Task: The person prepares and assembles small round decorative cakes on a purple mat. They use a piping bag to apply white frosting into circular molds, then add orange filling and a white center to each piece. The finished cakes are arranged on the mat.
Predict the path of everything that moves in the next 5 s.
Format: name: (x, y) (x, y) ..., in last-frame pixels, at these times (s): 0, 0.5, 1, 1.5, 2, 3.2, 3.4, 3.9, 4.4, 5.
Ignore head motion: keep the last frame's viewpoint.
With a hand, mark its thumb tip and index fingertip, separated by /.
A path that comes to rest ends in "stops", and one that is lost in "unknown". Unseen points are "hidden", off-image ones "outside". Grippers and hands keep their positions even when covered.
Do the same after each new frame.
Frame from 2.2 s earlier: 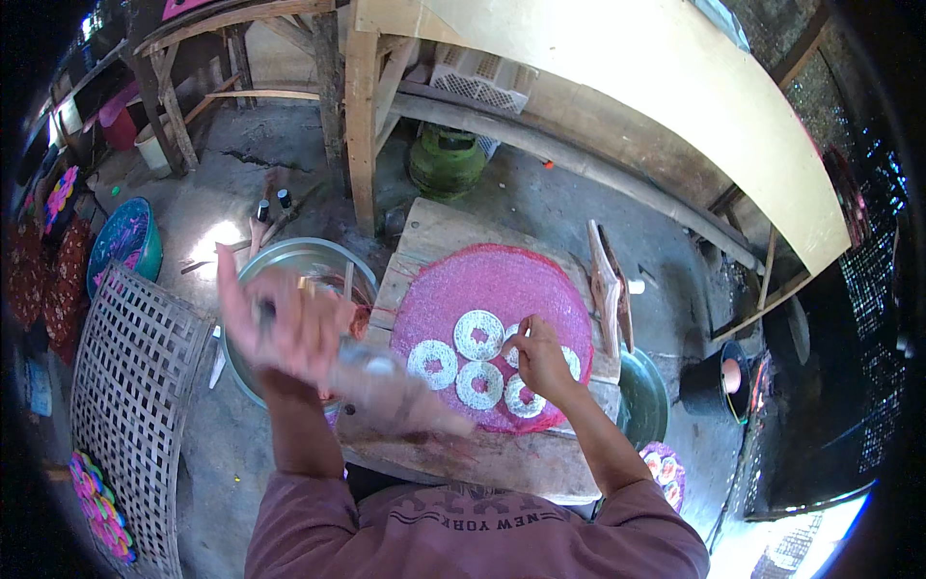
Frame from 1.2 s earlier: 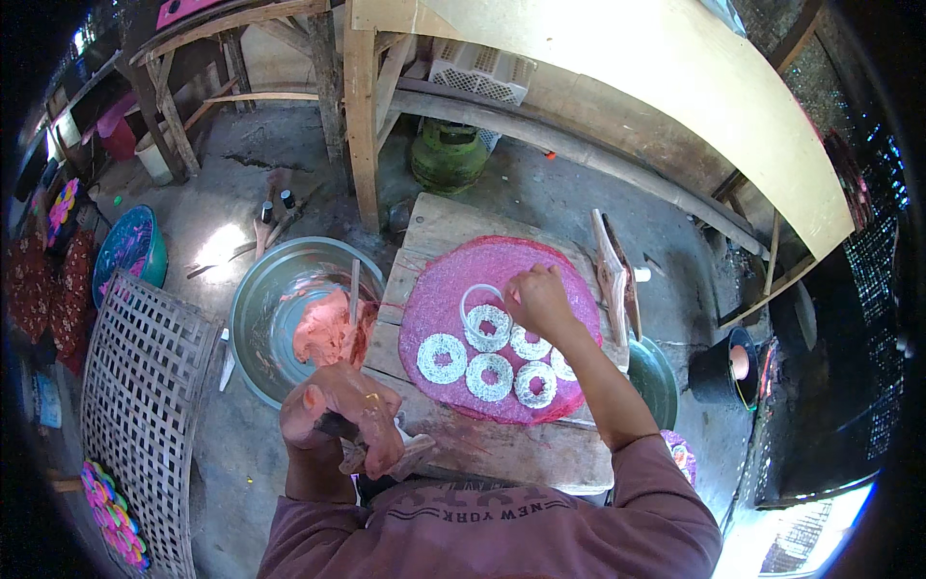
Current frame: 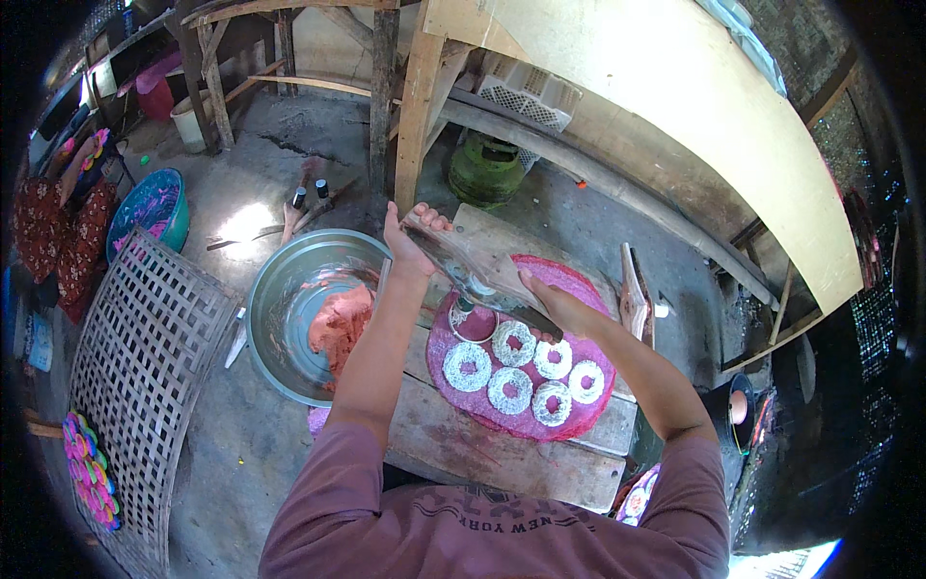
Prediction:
wooden two-handled dough press with plunger: (480, 278) (498, 296) (495, 273) (401, 400) (399, 415) (519, 254) (531, 264) (518, 261) (526, 250) (494, 227)
white ring mold: (473, 320) (473, 320) (473, 320) (472, 318) (504, 284) stops
left hand: (388, 201)/(415, 215) (415, 230)/(436, 240) (408, 198)/(425, 213) (271, 273)/(367, 388) (310, 343)/(388, 422) (440, 193)/(458, 206) (452, 209)/(470, 219) (438, 194)/(456, 207) (453, 179)/(462, 195) (391, 167)/(406, 187)
right hand: (525, 275)/(522, 324) (543, 293)/(551, 343) (538, 276)/(547, 311) (500, 303)/(498, 305) (524, 284)/(527, 285) (552, 244)/(566, 289) (565, 256)/(577, 302) (546, 259)/(555, 298) (579, 232)/(542, 267) (516, 284)/(511, 269)

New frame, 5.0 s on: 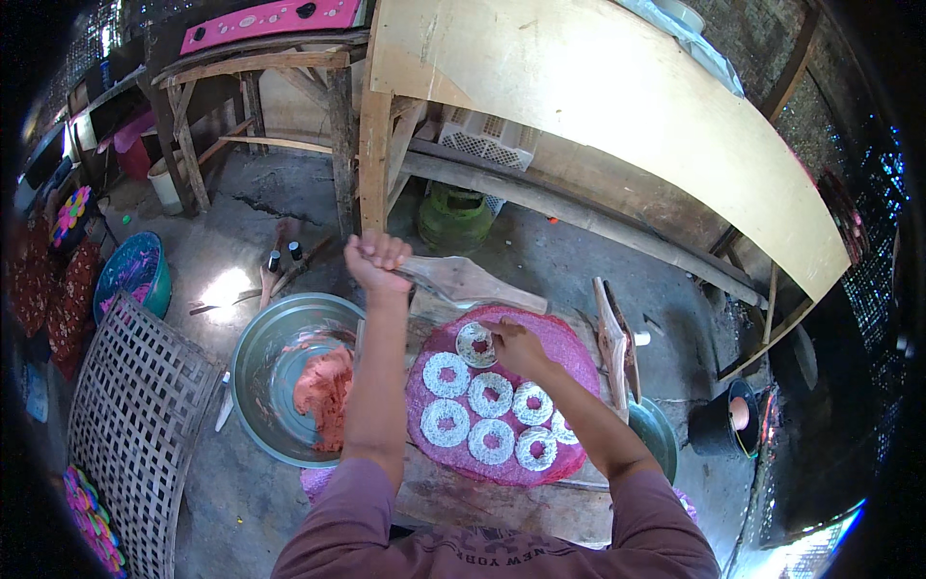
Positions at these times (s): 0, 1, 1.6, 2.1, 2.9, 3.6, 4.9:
wooden two-handled dough press with plunger: (457, 282) (356, 481) (367, 479) (374, 465) (474, 436) (513, 457) (558, 300)
white ring mold: (479, 343) (478, 342) (482, 334) (524, 354) stops
left hand: (351, 232)/(366, 252) (246, 437)/(308, 496) (260, 438)/(317, 497) (260, 421)/(308, 489) (370, 344)/(422, 364) (538, 467)/(548, 451) (551, 298)/(573, 280)
right hand: (489, 335)/(483, 320) (482, 365)/(478, 312) (486, 359)/(486, 302) (527, 379)/(525, 323) (506, 461)/(495, 456) (571, 409)/(574, 435) (647, 414)/(646, 420)

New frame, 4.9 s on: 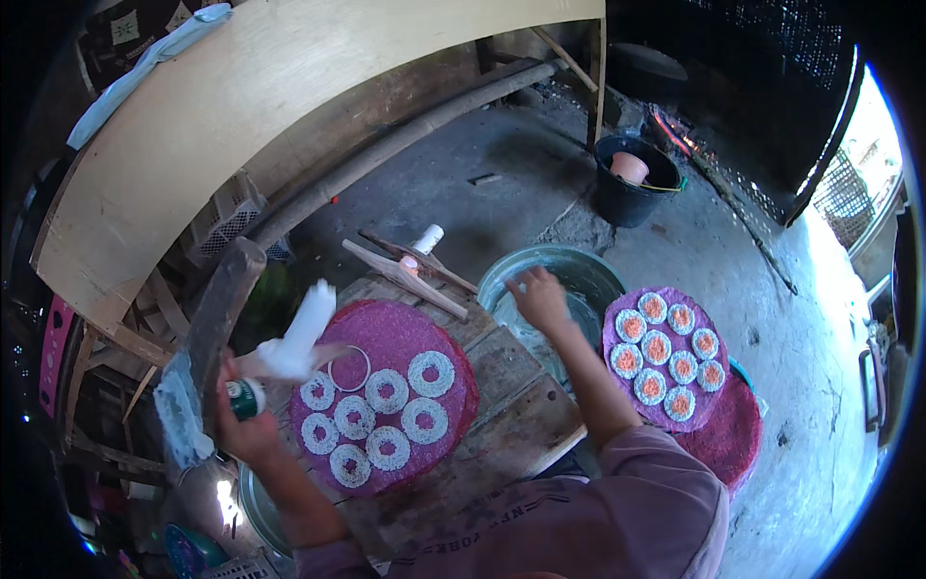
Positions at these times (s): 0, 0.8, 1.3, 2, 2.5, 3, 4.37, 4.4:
wooden two-handled dough press with plunger: (231, 384) (341, 356) (249, 363) (253, 328) (235, 329) (238, 330) (190, 435) (186, 434)
dough-covered spatula: (541, 345) (433, 326) (341, 319) (284, 323) (305, 362) (300, 374) (301, 401) (307, 401)
left hand: (224, 390)/(227, 359) (334, 329)/(322, 318) (284, 359)/(261, 342) (269, 309)/(259, 304) (251, 323)/(220, 317) (244, 324)/(221, 322) (153, 409)/(160, 408) (146, 412)/(154, 411)
right hand: (510, 283)/(522, 282) (494, 325)/(465, 309) (429, 328)/(386, 303) (354, 369)/(313, 333) (374, 379)/(353, 362) (377, 386)/(352, 371) (395, 345)/(329, 366) (399, 350)/(333, 367)

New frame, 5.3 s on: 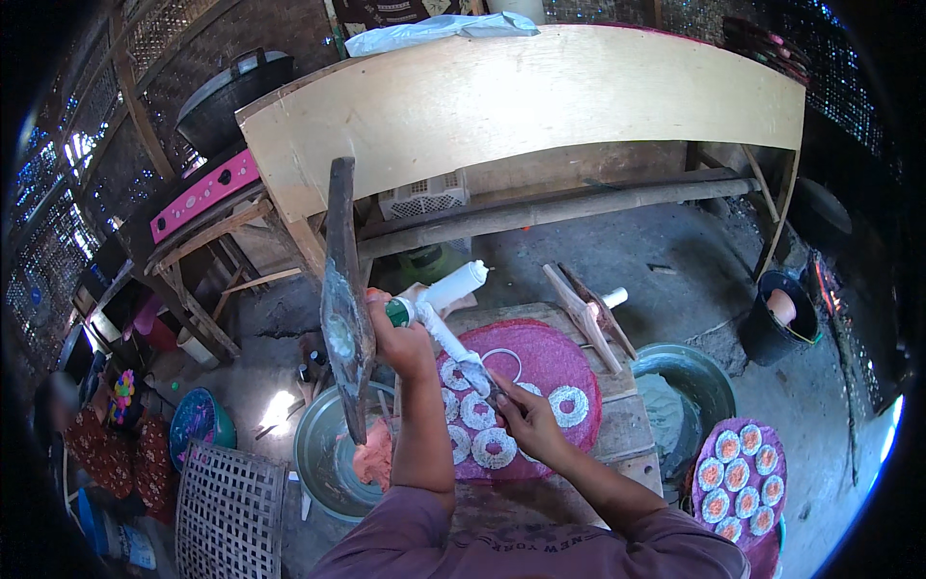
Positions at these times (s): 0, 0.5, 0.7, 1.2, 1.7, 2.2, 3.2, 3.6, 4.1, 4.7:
wooden two-handled dough press with plunger: (373, 318) (447, 324) (471, 329) (326, 323) (499, 377) (496, 393) (508, 316) (491, 327) (518, 330) (496, 330)
dough-covered spatula: (470, 365) (537, 333) (530, 345) (663, 440) (674, 422) stops
left hand: (378, 299)/(376, 293) (459, 304)/(435, 294) (475, 335)/(461, 308) (341, 306)/(334, 294) (471, 337)/(476, 330) (497, 416)/(503, 393) (422, 257)/(450, 247) (416, 290)/(433, 288) (440, 299)/(456, 299) (422, 291)/(435, 296)
right hand: (498, 403)/(490, 374) (596, 354)/(577, 327) (586, 374)/(554, 342) (667, 421)/(671, 420) (571, 385)/(514, 424) (531, 389)/(545, 337) (550, 287)/(548, 355) (512, 310)/(526, 345) (541, 323)/(570, 352) (514, 332)/(543, 360)

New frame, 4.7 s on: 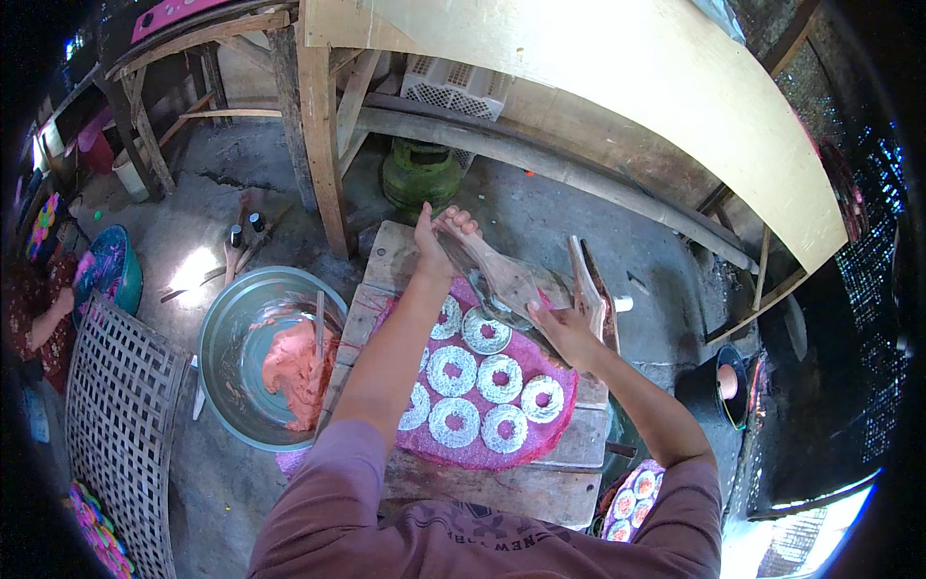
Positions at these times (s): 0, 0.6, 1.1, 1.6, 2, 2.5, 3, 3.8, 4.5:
wooden two-handled dough press with plunger: (506, 287) (416, 443) (375, 476) (488, 367) (549, 277) (546, 275) (541, 300) (443, 461) (399, 501)
white ring mold: (486, 330) (485, 328) (536, 311) stops
left hand: (430, 199)/(447, 213) (260, 271)/(331, 407) (275, 385)/(355, 478) (344, 155)/(383, 250) (467, 192)/(490, 210) (470, 199)/(490, 216) (470, 222)/(488, 239) (308, 291)/(350, 420) (322, 402)/(339, 476)
right hand: (533, 302)/(541, 342) (485, 360)/(491, 301) (531, 334)/(544, 279) (565, 319)/(544, 286) (584, 281)/(582, 329) (578, 284)/(594, 330) (577, 310)/(588, 355) (517, 346)/(535, 291) (527, 343)/(550, 290)

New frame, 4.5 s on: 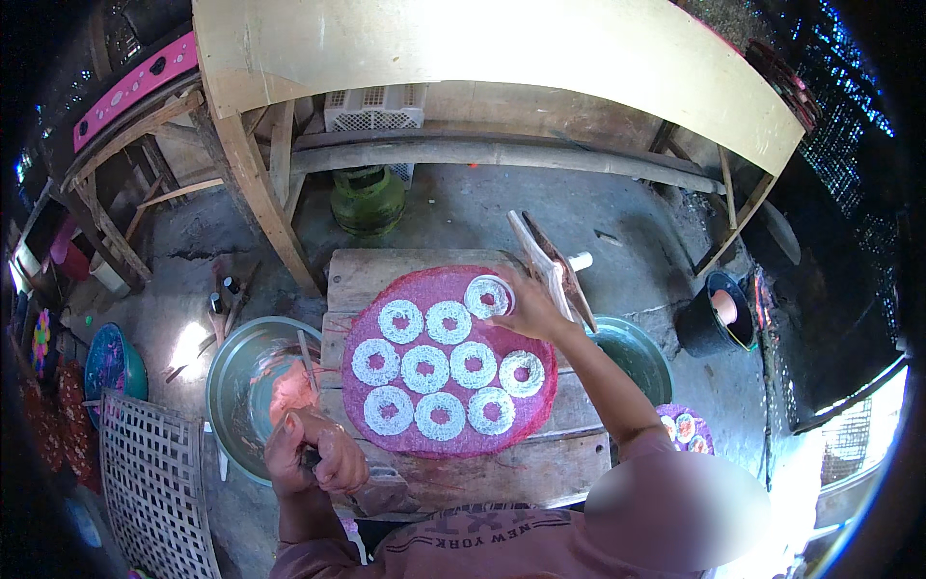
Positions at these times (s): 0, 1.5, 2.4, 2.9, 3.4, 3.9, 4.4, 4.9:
wooden two-handled dough press with plunger: (369, 489) (449, 429) (509, 392) (553, 308) (382, 270) (466, 327) (494, 328) (527, 317)
white ring mold: (491, 297) (521, 327) stops
dough-covered spatula: (623, 401) (623, 401) hidden hidden (586, 431) (580, 431) (585, 393) (599, 353)
left hand: (280, 410)/(315, 476) (476, 468)/(476, 435) (502, 437)/(508, 415) (508, 308)/(516, 281) (397, 280)/(401, 251) (489, 318)/(466, 282) (500, 318)/(480, 299) (544, 308)/(539, 288)
right hand: (492, 325)/(499, 268) (498, 443)/(493, 432) (554, 378)/(562, 341) (686, 310)/(672, 307) (605, 416)/(605, 412) (599, 415)/(600, 412) (603, 404)/(601, 402) (650, 375)/(627, 369)

